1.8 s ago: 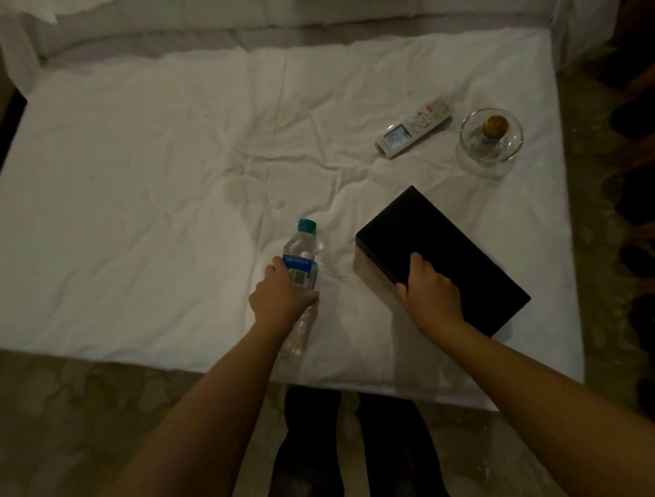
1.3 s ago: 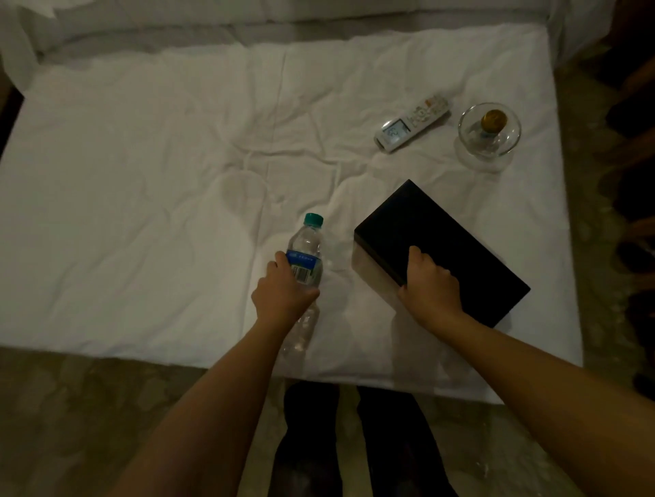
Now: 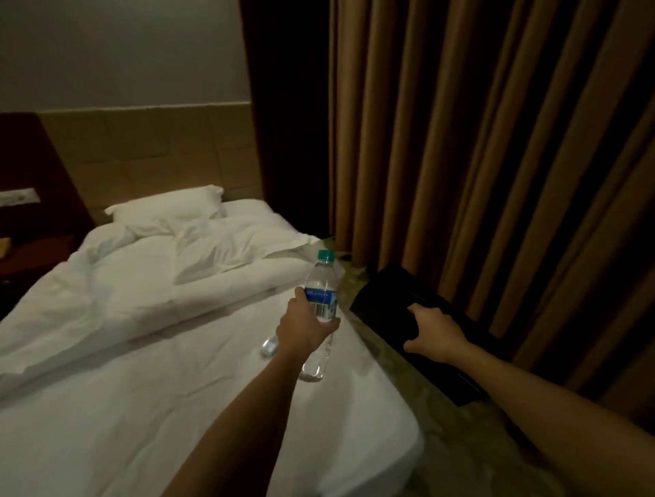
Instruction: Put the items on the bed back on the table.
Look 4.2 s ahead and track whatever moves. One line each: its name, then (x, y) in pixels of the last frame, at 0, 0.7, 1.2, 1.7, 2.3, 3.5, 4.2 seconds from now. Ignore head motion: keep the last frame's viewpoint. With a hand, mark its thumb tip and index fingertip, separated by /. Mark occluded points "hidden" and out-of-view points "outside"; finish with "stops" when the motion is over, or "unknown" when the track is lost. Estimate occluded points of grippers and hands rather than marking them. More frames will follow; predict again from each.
clear water bottle with green cap: (319, 314) (618, 337) outside hidden hidden hidden hidden
dark rectangular tissue box: (426, 332) outside hidden hidden hidden hidden hidden
left hand: (342, 318)/(311, 293) (651, 361)/(608, 309) outside unknown
right hand: (402, 345)/(403, 313) outside unknown

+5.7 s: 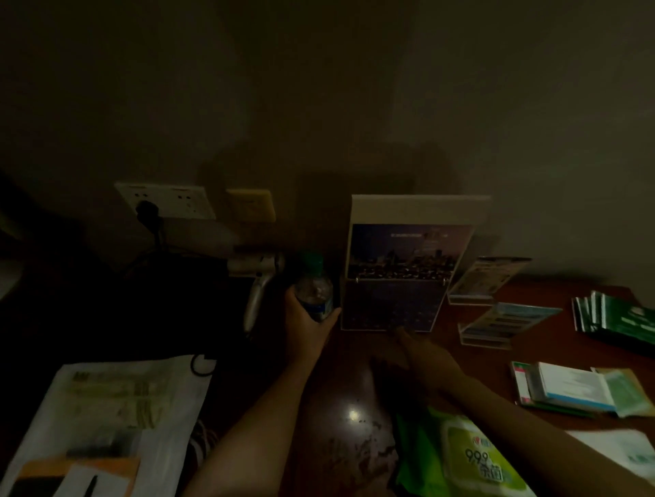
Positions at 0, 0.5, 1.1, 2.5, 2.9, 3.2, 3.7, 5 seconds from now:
clear water bottle with green cap: (314, 294) (317, 305) (318, 313) stops
stack of dark green packets: (617, 319) (617, 319) (617, 319) (617, 319) (615, 320) (593, 328) (605, 338) outside
left hand: (338, 310)/(297, 284) (343, 318)/(301, 305) (336, 371)/(297, 346) outside/(630, 316) (600, 336)/(569, 292) (583, 336)/(547, 295) (580, 333)/(550, 297) outside
right hand: (390, 358)/(387, 320) (395, 385)/(396, 348) (447, 423)/(450, 361) outside (650, 338)/(641, 290) (622, 328)/(609, 293) (627, 343)/(622, 318) outside

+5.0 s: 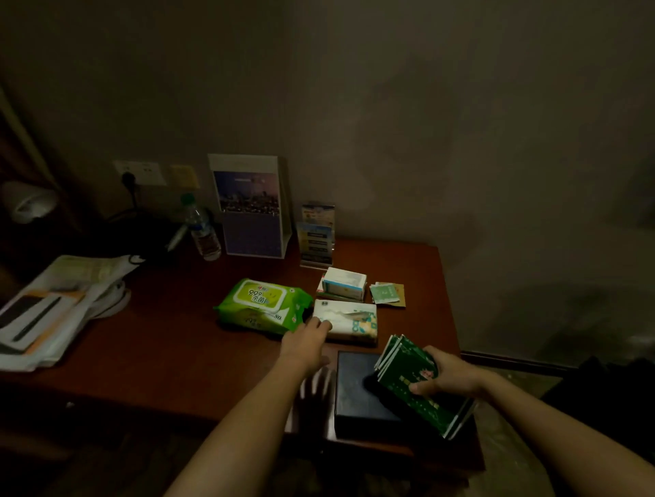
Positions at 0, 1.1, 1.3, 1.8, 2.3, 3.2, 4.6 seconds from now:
stack of dark green packets: (424, 385) (403, 380) (402, 377) (402, 374) (405, 373) (400, 380) (399, 385)
left hand: (328, 357)/(327, 323) (328, 360)/(320, 331) (330, 360)/(324, 333) (330, 364)/(325, 341) (323, 371)/(317, 345) (333, 369)/(327, 342) (325, 374)/(321, 354)
right hand: (409, 392)/(414, 363) (383, 407)/(394, 338) (394, 398)/(389, 336) (392, 396)/(383, 341) (398, 395)/(391, 342) (384, 391)/(394, 332) (396, 423)/(372, 345)

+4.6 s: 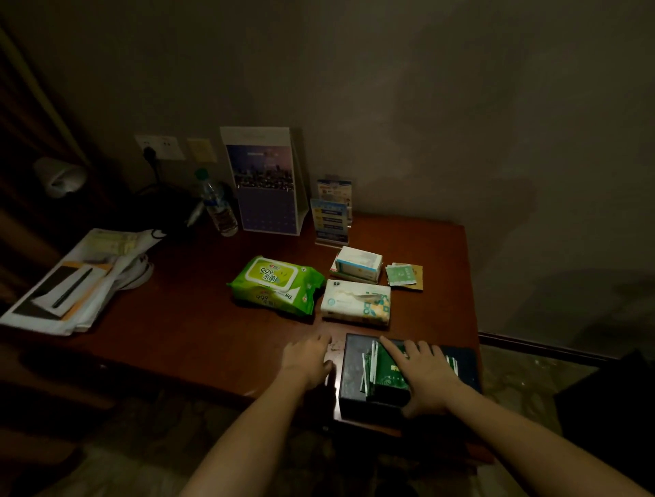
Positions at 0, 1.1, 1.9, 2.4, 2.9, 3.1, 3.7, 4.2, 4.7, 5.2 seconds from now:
dark rectangular tissue box: (406, 380) (406, 380) (415, 379) (461, 319) (450, 252) (433, 230) (414, 230) stops
stack of dark green packets: (406, 373) (412, 371) (421, 375) (467, 311) (455, 245) (438, 224) (418, 224) stops
left hand: (331, 356)/(329, 336) (334, 352)/(331, 332) (331, 348)/(328, 326) (366, 304)/(360, 278) (368, 249)/(366, 227) (369, 237)/(367, 214) (364, 238)/(366, 213) (352, 239)/(356, 216) (309, 242)/(305, 215) (289, 235)/(292, 211)
right hand: (401, 411)/(381, 331) (409, 416)/(381, 331) (416, 418)/(386, 337) (455, 349)/(435, 276) (442, 273)/(431, 218) (426, 249)/(417, 202) (411, 247)/(399, 207) (409, 239)/(400, 191) (357, 215)/(357, 190) (335, 200)/(334, 201)

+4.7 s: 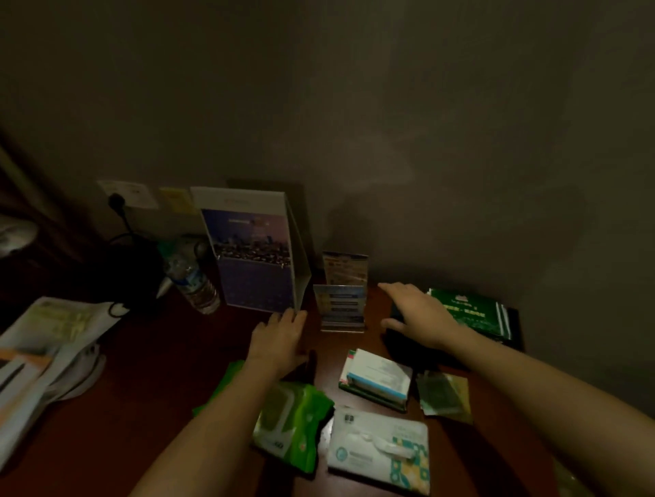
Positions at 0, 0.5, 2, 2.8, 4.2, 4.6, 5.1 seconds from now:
left hand: (308, 354)/(304, 309) (281, 335)/(286, 296) outside unknown
right hand: (378, 320)/(377, 279) (346, 289)/(344, 287) outside unknown

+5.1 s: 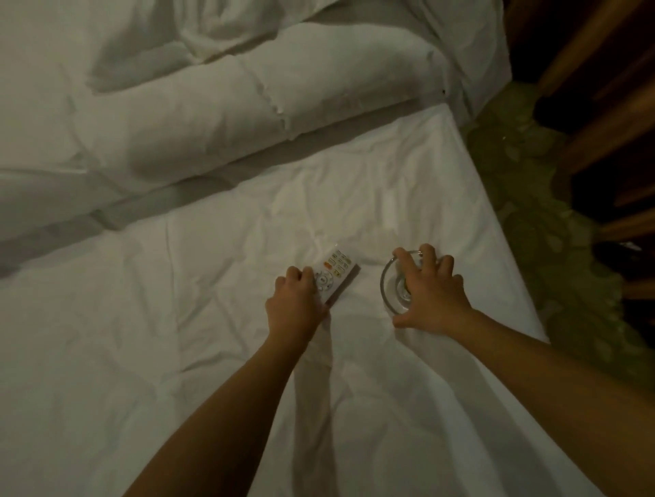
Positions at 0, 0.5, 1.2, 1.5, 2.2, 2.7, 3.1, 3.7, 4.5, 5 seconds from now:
white remote control: (325, 281) (322, 290) outside hidden hidden hidden hidden hidden hidden hidden
glass ashtray holding a small gold-capped item: (411, 283) (419, 298) outside hidden hidden hidden hidden hidden hidden hidden
left hand: (327, 297)/(310, 270) (327, 314)/(304, 289) outside unknown
right hand: (388, 318)/(395, 248) (392, 332)/(402, 257) outside unknown

